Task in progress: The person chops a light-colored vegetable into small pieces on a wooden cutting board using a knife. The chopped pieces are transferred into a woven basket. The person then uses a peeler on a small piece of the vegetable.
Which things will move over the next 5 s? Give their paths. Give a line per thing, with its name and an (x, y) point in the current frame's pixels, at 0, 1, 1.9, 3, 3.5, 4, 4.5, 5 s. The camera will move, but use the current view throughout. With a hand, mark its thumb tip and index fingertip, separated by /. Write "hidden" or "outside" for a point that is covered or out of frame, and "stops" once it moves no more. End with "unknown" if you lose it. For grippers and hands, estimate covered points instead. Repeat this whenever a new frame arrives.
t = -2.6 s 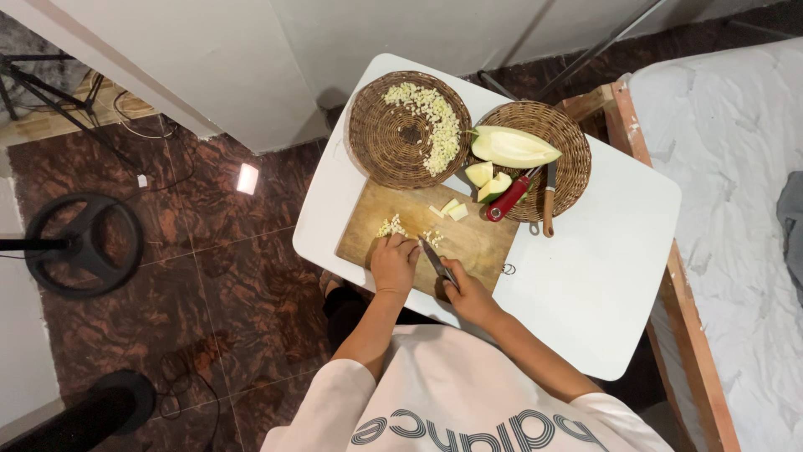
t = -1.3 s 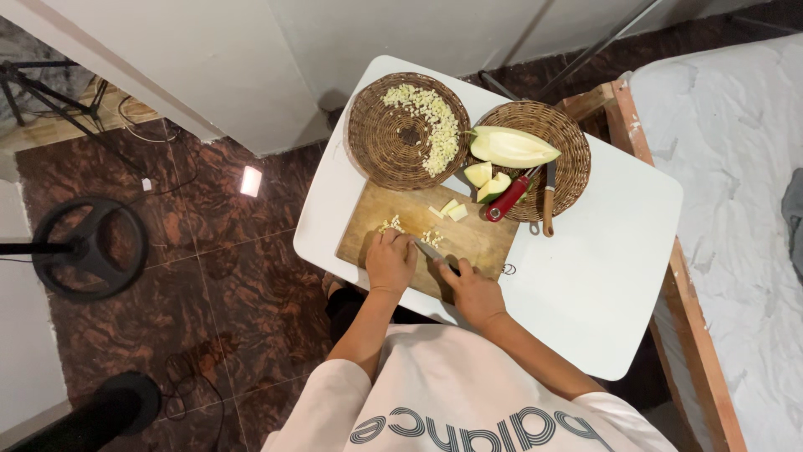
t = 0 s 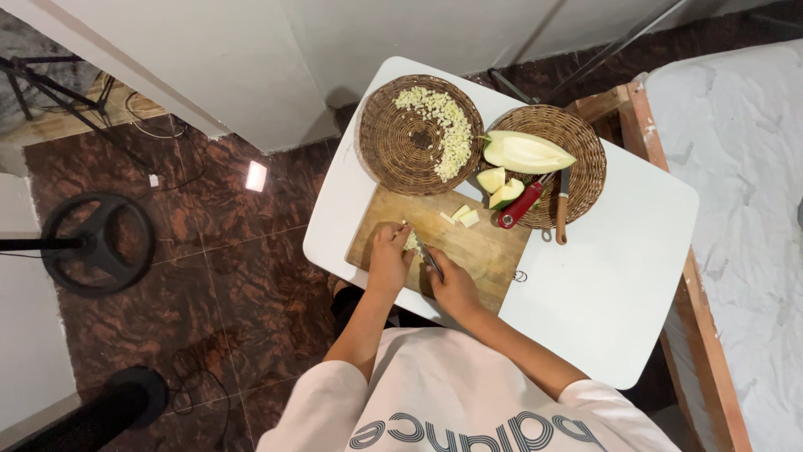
black-handled knife: (428, 257) (444, 221) (446, 212) (427, 245) (447, 267) (425, 259) (429, 255) (435, 200)
pile of diced pale vegetable: (410, 241) (424, 203) (413, 256) (414, 250) (415, 250) (410, 245) (412, 241) (418, 186)
left hand: (414, 254)/(410, 227) (428, 211)/(424, 195) (436, 181)/(438, 173) (400, 251)/(397, 230) (424, 268)/(401, 233) (412, 251)/(409, 235) (411, 241)/(410, 232) (412, 188)/(413, 175)
right hand: (430, 270)/(429, 247) (443, 233)/(441, 213) (446, 215)/(446, 194) (451, 266)/(434, 247) (458, 288)/(455, 266) (433, 277)/(429, 255) (438, 270)/(431, 248) (448, 222)/(442, 200)

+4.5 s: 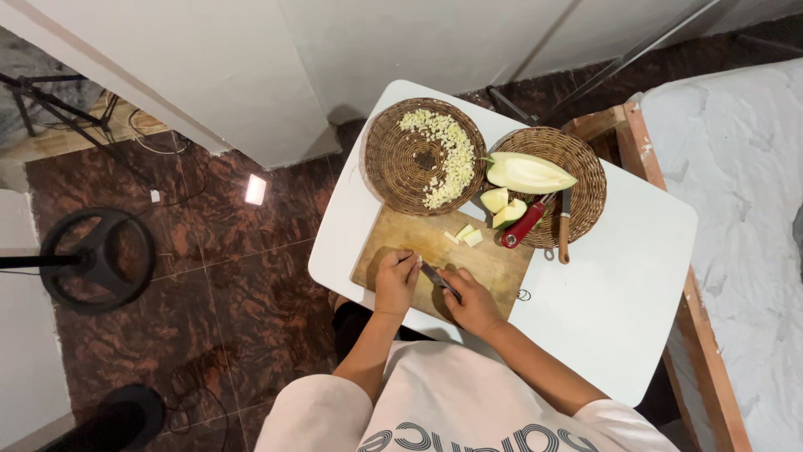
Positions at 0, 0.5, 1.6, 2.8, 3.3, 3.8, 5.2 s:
black-handled knife: (437, 277) (444, 223) (439, 262) (438, 272) (465, 242) (472, 265) (441, 271)
pile of diced pale vegetable: (419, 262) (426, 209) hidden hidden hidden hidden hidden
thin pale vegetable strip: (452, 237) (452, 237) (452, 237) (452, 237) hidden hidden (426, 253)
left hand: (419, 263)/(417, 254) (420, 211)/(422, 198) (396, 235)/(399, 227) (416, 252)/(416, 244) (417, 208)/(427, 193) (435, 248)/(437, 245) (425, 259)/(424, 257)
right hand: (446, 292)/(439, 271) (456, 245)/(450, 223) (453, 281)/(450, 263) (450, 287)/(443, 263) (471, 260)/(471, 239) (474, 287)/(479, 273) (453, 300)/(445, 269)

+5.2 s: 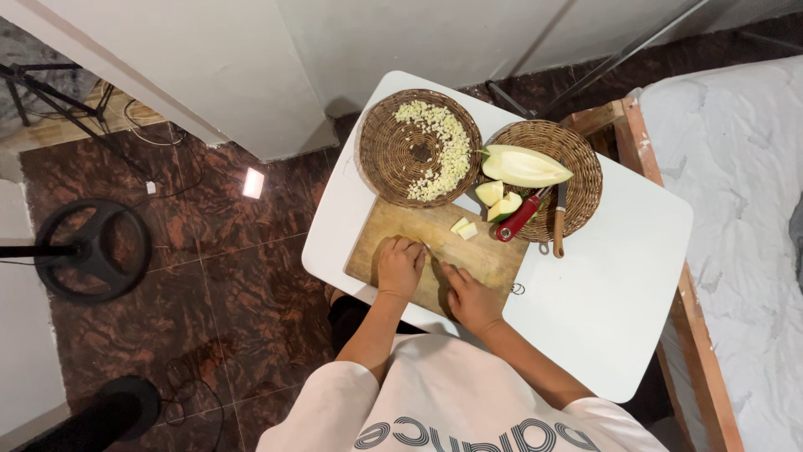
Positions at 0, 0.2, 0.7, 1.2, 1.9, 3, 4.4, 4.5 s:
left hand: (423, 252)/(422, 250) (423, 251)/(422, 249) (419, 254)/(418, 251) (419, 254)/(418, 252) (418, 254)/(417, 252) (415, 244)/(416, 240) (415, 244)/(416, 237) (417, 236)/(417, 230)
right hand: (451, 293)/(444, 262) (450, 292)/(439, 260) (449, 293)/(440, 261) (448, 295)/(438, 262) (446, 294)/(436, 262) (471, 293)/(448, 270) (441, 274)/(433, 251) (444, 268)/(437, 245)

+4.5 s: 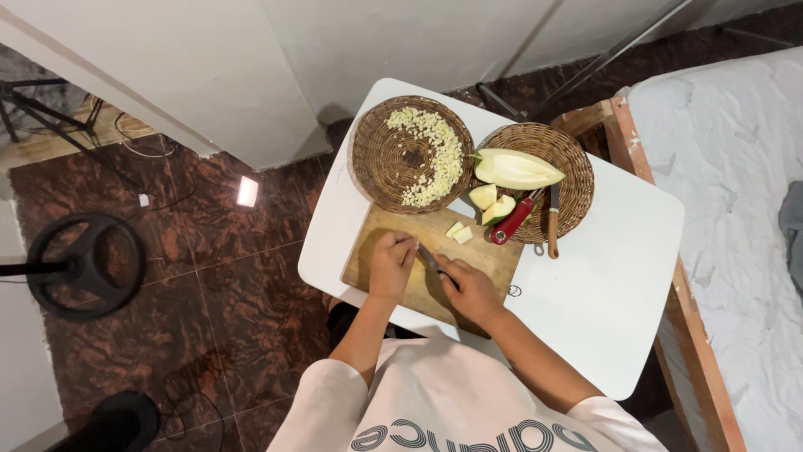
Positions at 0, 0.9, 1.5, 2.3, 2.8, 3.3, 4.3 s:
black-handled knife: (434, 264) (443, 226) (448, 232) (487, 269) (462, 264) (437, 267) (425, 258)
flat pale vegetable slice: (454, 230) (454, 230) (454, 230) (444, 234) (438, 237) (409, 247) (410, 250)
left hand: (415, 246)/(415, 240) (417, 236)/(413, 233) (414, 243)/(409, 241) (464, 247)/(458, 228) (439, 244)/(435, 234) (410, 252)/(400, 237) (414, 258)/(407, 242)
right hand: (443, 278)/(435, 255) (448, 243)/(447, 219) (466, 265)/(448, 240) (489, 293)/(493, 269) (468, 286)/(468, 264) (444, 285)/(440, 263) (447, 288)/(433, 259)

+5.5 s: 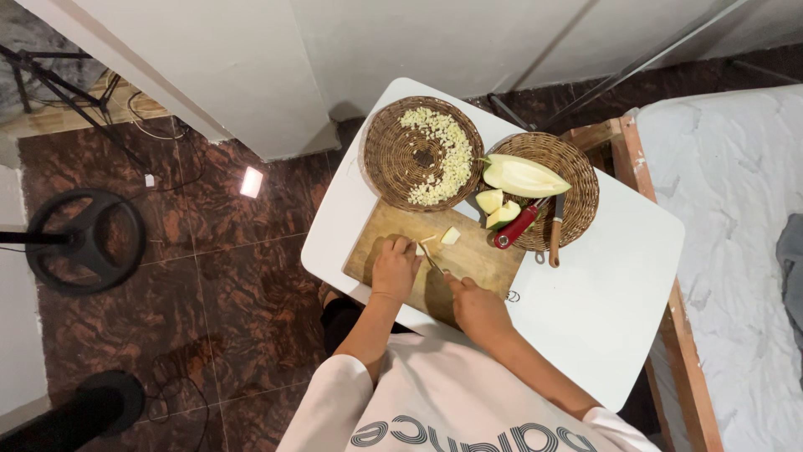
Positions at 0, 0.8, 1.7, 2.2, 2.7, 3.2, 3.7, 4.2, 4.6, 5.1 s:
left hand: (421, 259)/(414, 246) (420, 258)/(413, 246) (420, 257)/(414, 246) (420, 257)/(413, 243) (411, 248)/(410, 242) (411, 251)/(411, 246) (412, 250)/(410, 246) (409, 254)/(413, 242) (407, 239)/(413, 224) (414, 257)/(424, 249)
right hand: (459, 300)/(449, 273) (453, 299)/(442, 271) (447, 288)/(437, 261) (453, 292)/(445, 266) (441, 289)/(434, 261) (445, 298)/(432, 264) (441, 298)/(435, 261) (458, 304)/(452, 277) (459, 295)/(456, 272) (457, 301)/(454, 279)

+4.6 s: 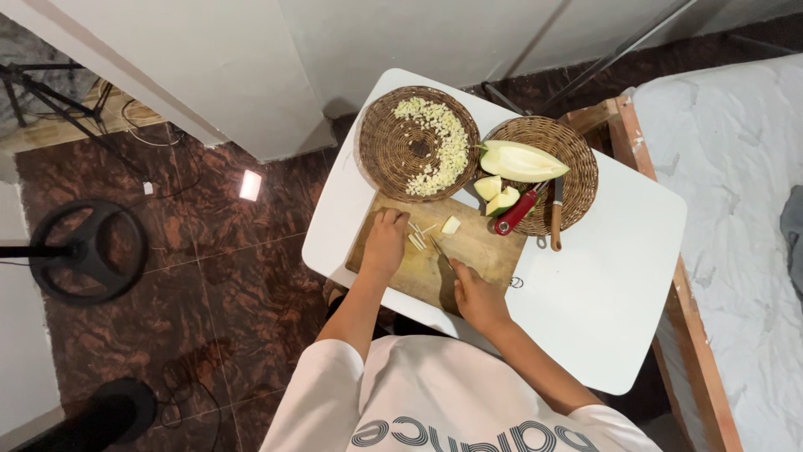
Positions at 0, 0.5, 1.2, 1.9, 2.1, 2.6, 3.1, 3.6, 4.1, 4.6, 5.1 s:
black-handled knife: (445, 257) (445, 262) (432, 261) (424, 262) (425, 258) (421, 262) (421, 259) (418, 260) (417, 264) (420, 260) (417, 266)
left hand: (403, 231)/(408, 215) (411, 248)/(420, 239) (401, 256)/(402, 247) (408, 255)/(407, 247) (406, 253)/(406, 247) (407, 252)/(406, 248) (402, 252)/(400, 246) stops
right hand: (458, 283)/(453, 260) (456, 289)/(452, 268) (444, 286)/(439, 262) (436, 295)/(428, 262) (438, 293)/(429, 259) (434, 294)/(425, 264) (432, 290)/(427, 263) (435, 296)/(423, 260) (433, 294)/(421, 266) (430, 289)/(425, 263) (432, 298)/(420, 266)

